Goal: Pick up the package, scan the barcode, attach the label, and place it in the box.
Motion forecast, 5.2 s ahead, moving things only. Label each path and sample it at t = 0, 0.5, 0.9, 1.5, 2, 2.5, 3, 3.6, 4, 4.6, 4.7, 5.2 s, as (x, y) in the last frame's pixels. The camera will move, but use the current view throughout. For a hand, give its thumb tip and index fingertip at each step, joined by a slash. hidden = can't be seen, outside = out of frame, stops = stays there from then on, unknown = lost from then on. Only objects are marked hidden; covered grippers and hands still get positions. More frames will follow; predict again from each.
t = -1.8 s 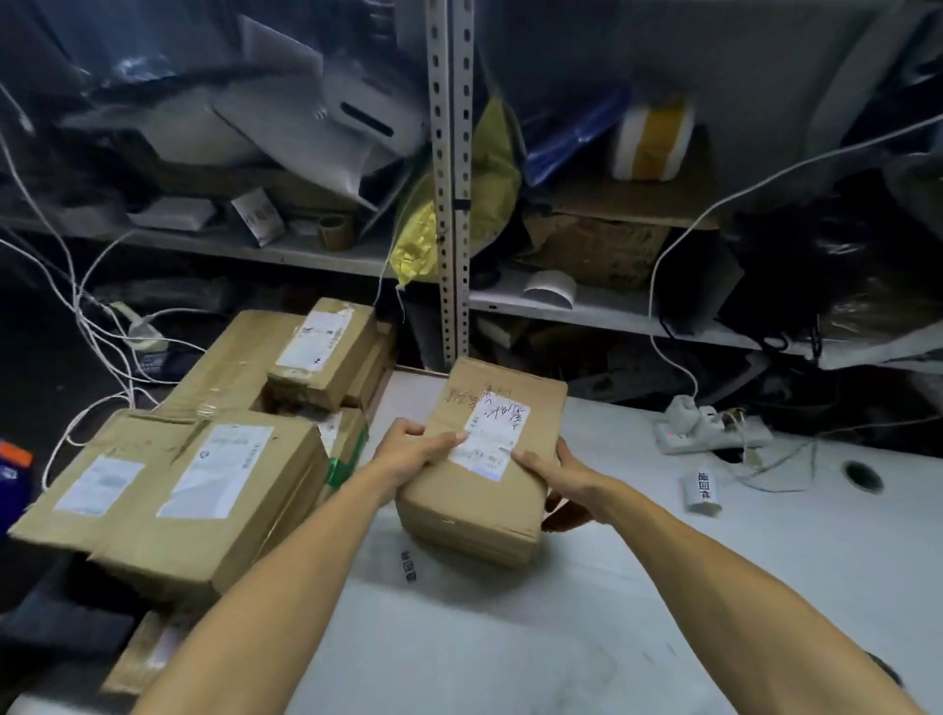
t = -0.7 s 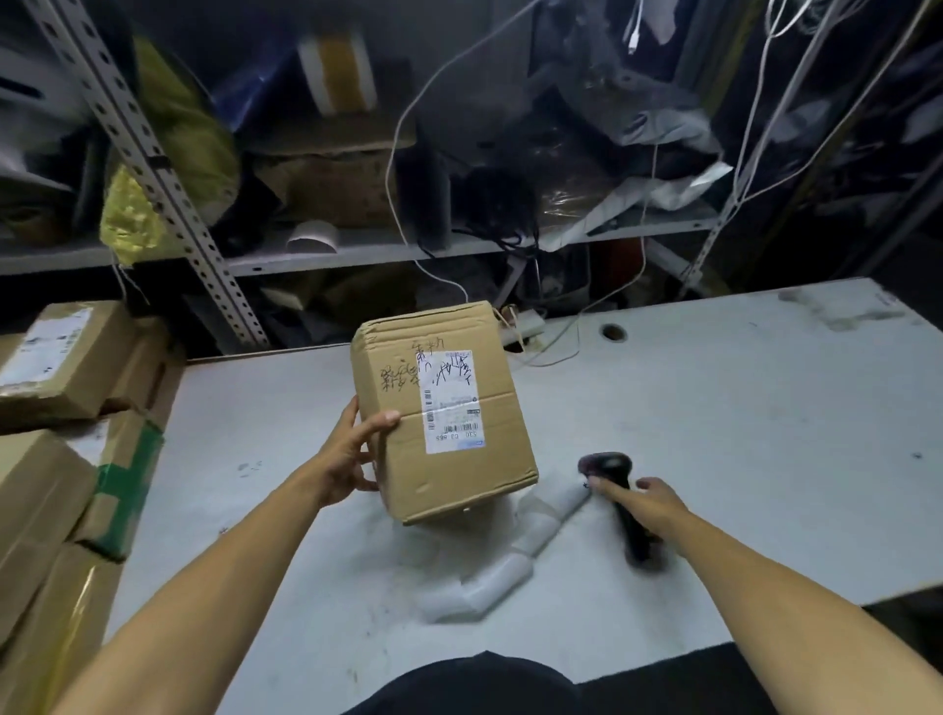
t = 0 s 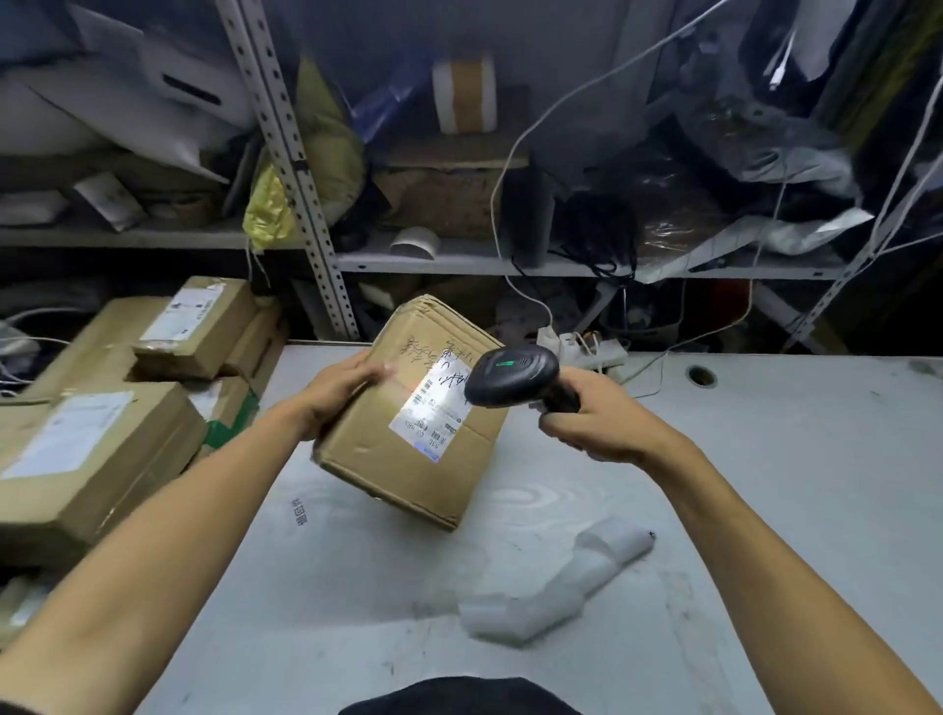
large cardboard box with handwriting: (415, 410) (395, 423) (364, 423) (369, 416) (369, 416) (369, 416) (369, 416) (369, 416) (367, 416) (454, 381) (526, 386) outside
black barcode scanner: (530, 386) (526, 397) (713, 550) (718, 575) (724, 594) stops
label roll with trailing white backing strip: (567, 590) (567, 590) (567, 590) (576, 587) (564, 513) (557, 501) (529, 536) (475, 525) (510, 547) stops
white sticker with black characters: hidden hidden hidden hidden hidden (596, 495) (572, 513) (447, 460) (392, 434) (485, 432) (563, 447) outside
left hand: (399, 370)/(402, 361) (384, 377)/(382, 379) (473, 427)/(458, 390) (628, 555)/(656, 523) (584, 522)/(590, 473) (571, 510)/(568, 449) (549, 499)/(560, 516) (440, 476)/(437, 453) (331, 456)/(285, 405) (405, 447)/(381, 394) (470, 455)/(445, 394) outside
right hand: (543, 421)/(534, 406) (550, 434)/(540, 421) (702, 553)/(710, 567) (687, 562)/(704, 538) (607, 493)/(598, 486) (592, 483)/(598, 475) (551, 496)/(584, 501) (452, 456)/(444, 463) (374, 437)/(394, 436) (443, 450)/(490, 413) (516, 464)/(566, 423) outside

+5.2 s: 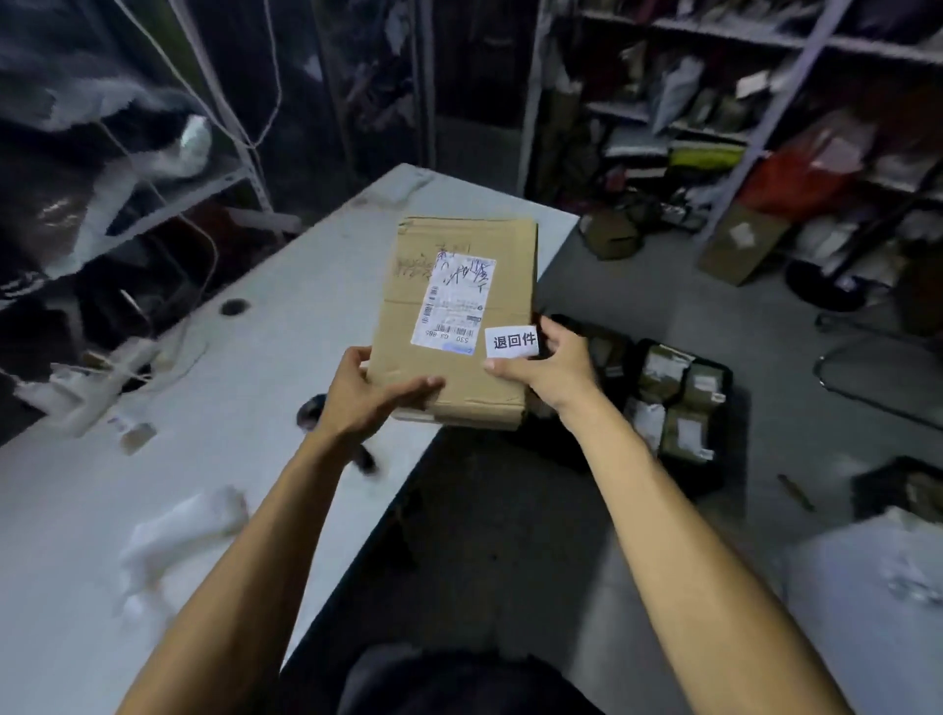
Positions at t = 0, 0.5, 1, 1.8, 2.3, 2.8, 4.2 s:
large cardboard box with handwriting: (454, 318) (687, 373) (695, 373) (664, 405) (669, 401) (733, 329) hidden
white sticker with black characters: (511, 342) (725, 407) (723, 395) (678, 434) (680, 430) hidden hidden
left hand: (437, 377)/(388, 354) (661, 384)/(625, 375) (670, 387)/(653, 383) (647, 414)/(637, 414) (646, 414)/(640, 416) (692, 334)/(684, 336) outside
right hand: (487, 369)/(512, 327) (699, 404)/(731, 399) (709, 398)/(718, 388) (669, 434)/(679, 432) (677, 436)/(693, 431) (711, 345)/(701, 346) outside

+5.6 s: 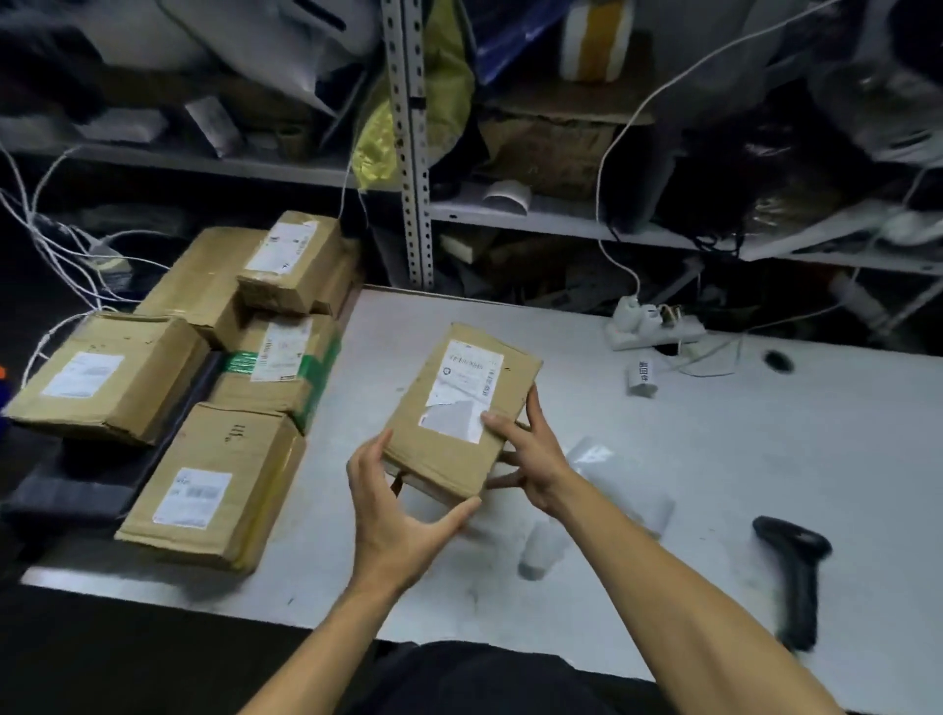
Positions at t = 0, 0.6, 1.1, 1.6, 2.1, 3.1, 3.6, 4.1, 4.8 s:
narrow cardboard box with torn shipping label: (461, 410) (702, 459) (656, 408) (605, 393) (573, 395) (478, 411) stops
black barcode scanner: (796, 575) (819, 579) (791, 428) (782, 387) (739, 410) (745, 516) (739, 530) stops
label roll with trailing white backing strip: (601, 479) (601, 479) (601, 479) (601, 479) (601, 479) (616, 493) (648, 477) (654, 460) (604, 480)
white sticker with black characters: hidden hidden hidden hidden hidden hidden hidden (689, 466) (658, 481)
left hand: (476, 501)/(396, 429) (663, 477)/(640, 461) (631, 433)/(601, 411) (587, 413)/(556, 395) (551, 409)/(540, 403) (672, 536)/(684, 492) (672, 498)/(680, 444) (687, 473)/(652, 401) (624, 463)/(631, 467)
right hand: (479, 418)/(513, 374) (781, 535)/(842, 551) (739, 405)/(737, 423) (724, 360)/(721, 393) (708, 383)/(710, 405) (742, 518)/(749, 501) (690, 461)/(669, 446) (696, 454)/(693, 454) (638, 470)/(664, 470)

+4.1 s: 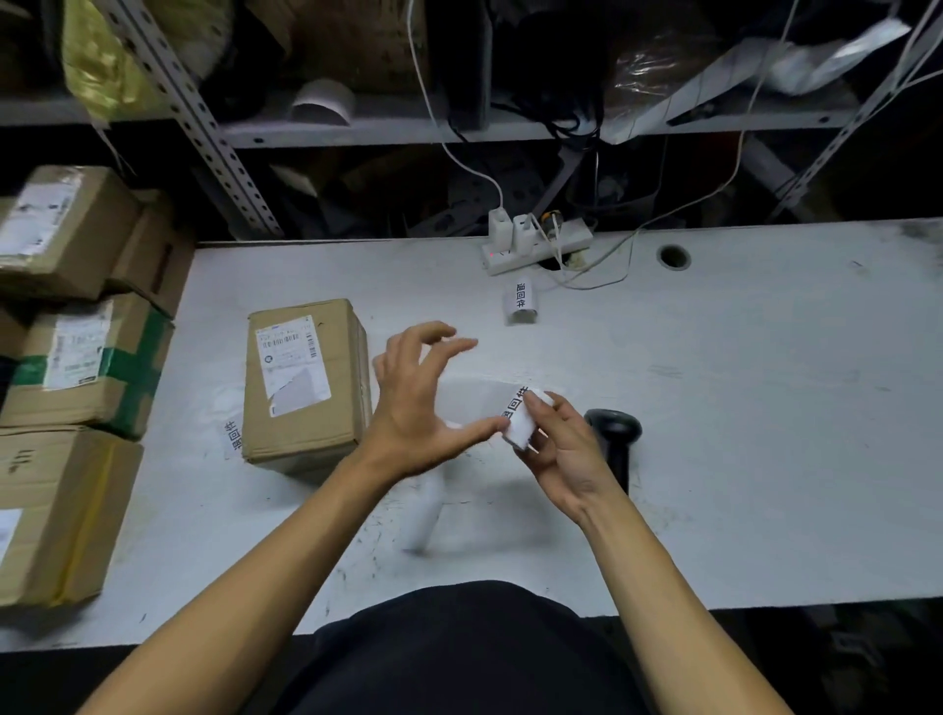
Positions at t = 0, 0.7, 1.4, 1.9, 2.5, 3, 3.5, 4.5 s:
narrow cardboard box with torn shipping label: (305, 383) (305, 383) (291, 377) (304, 379) (441, 422) outside outside outside
label roll with trailing white backing strip: (483, 413) (445, 439) (473, 447) stops
white sticker with black characters: (522, 413) (494, 433) (313, 405) (325, 405) (481, 473) outside outside outside
left hand: (509, 425)/(475, 345) (456, 420)/(469, 421) (296, 420)/(274, 383) (282, 436)/(265, 389) (413, 517)/(409, 442) outside outside outside
right hand: (525, 399)/(529, 396) (464, 428)/(501, 420) (321, 405)/(323, 417) (316, 412)/(333, 413) (454, 489)/(509, 448) outside outside outside

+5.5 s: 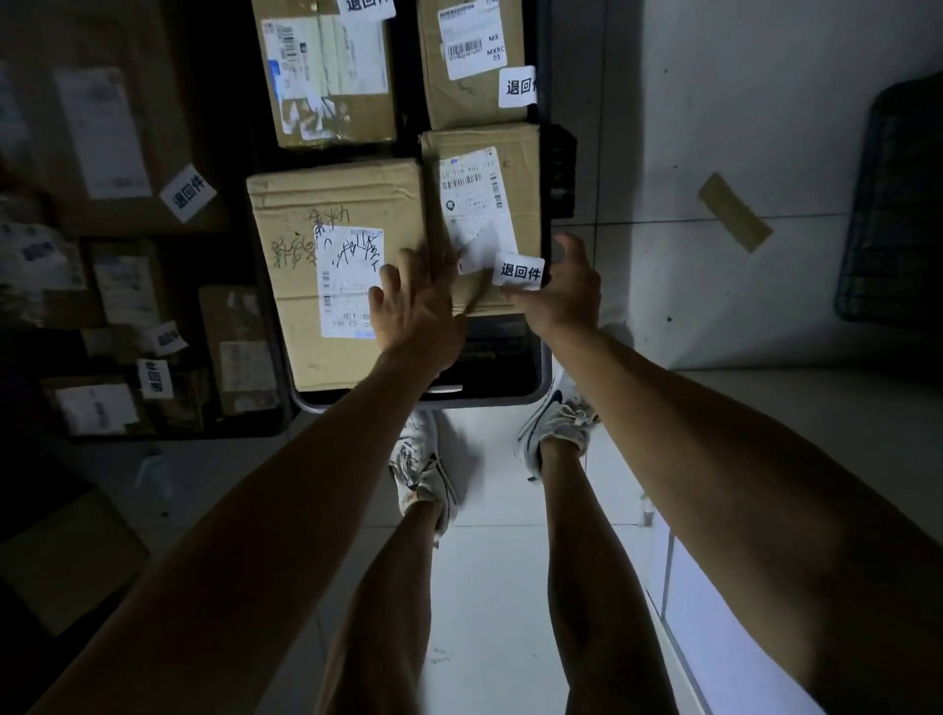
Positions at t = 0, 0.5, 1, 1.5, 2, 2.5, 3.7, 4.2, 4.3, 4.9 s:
narrow cardboard box with torn shipping label: (483, 218) (228, 592) hidden hidden hidden hidden hidden hidden hidden hidden
white sticker with black characters: (519, 271) outside hidden hidden hidden hidden hidden hidden hidden hidden
left hand: (453, 315)/(449, 249) outside/(58, 709) unknown
right hand: (494, 291)/(549, 241) outside unknown

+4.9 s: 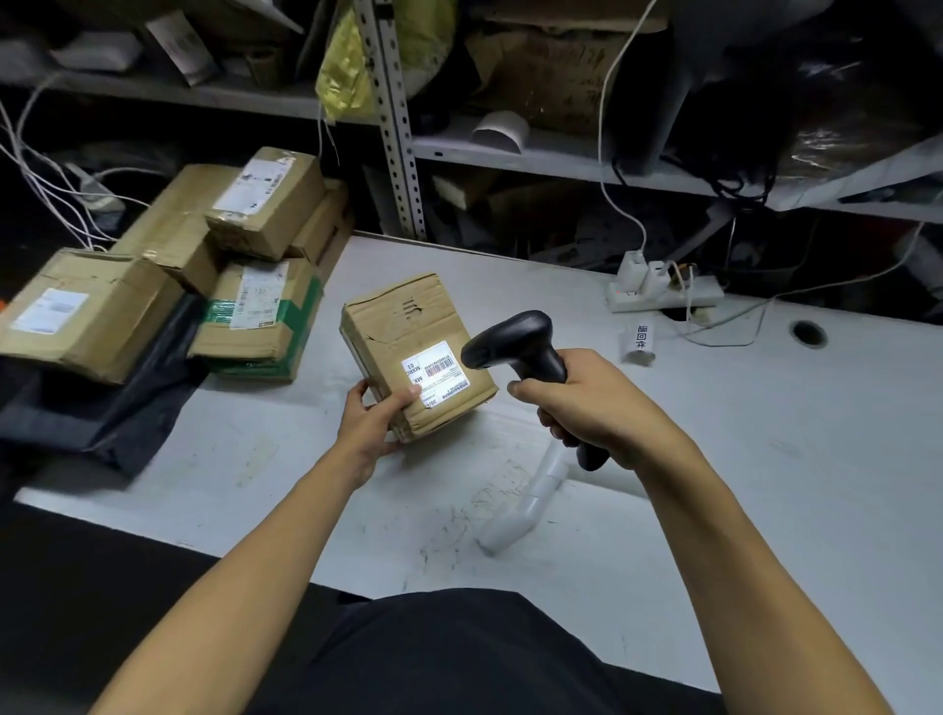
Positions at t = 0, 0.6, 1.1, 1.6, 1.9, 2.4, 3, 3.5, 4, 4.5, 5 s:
black barcode scanner: (538, 376) (560, 378) (567, 374) (577, 371) (617, 380) (770, 538) stops
label roll with trailing white backing strip: (545, 472) (545, 472) (545, 472) (545, 472) (545, 472) (610, 466) (616, 459) (567, 435) (548, 423) (562, 418) (534, 444)
white sticker with black characters: hidden hidden hidden hidden hidden hidden hidden hidden hidden (610, 401) (575, 418)
left hand: (415, 388)/(377, 380) (419, 387)/(388, 381) (418, 388)/(390, 381) (418, 388)/(392, 379) (413, 388)/(359, 380) (654, 511)/(672, 441) (672, 472)/(686, 418) (594, 450)/(602, 391) (540, 443)/(543, 371) (592, 423)/(591, 383) (561, 408)/(553, 429)
right hand: (515, 385)/(530, 394) (540, 383)/(560, 396) (548, 379)/(568, 393) (556, 374)/(577, 390) (593, 381)/(607, 396) (764, 513)/(756, 537) (692, 447)/(670, 438) (612, 407)/(594, 410) (606, 421)/(591, 401) (583, 395)/(587, 398) (575, 404)/(567, 433)

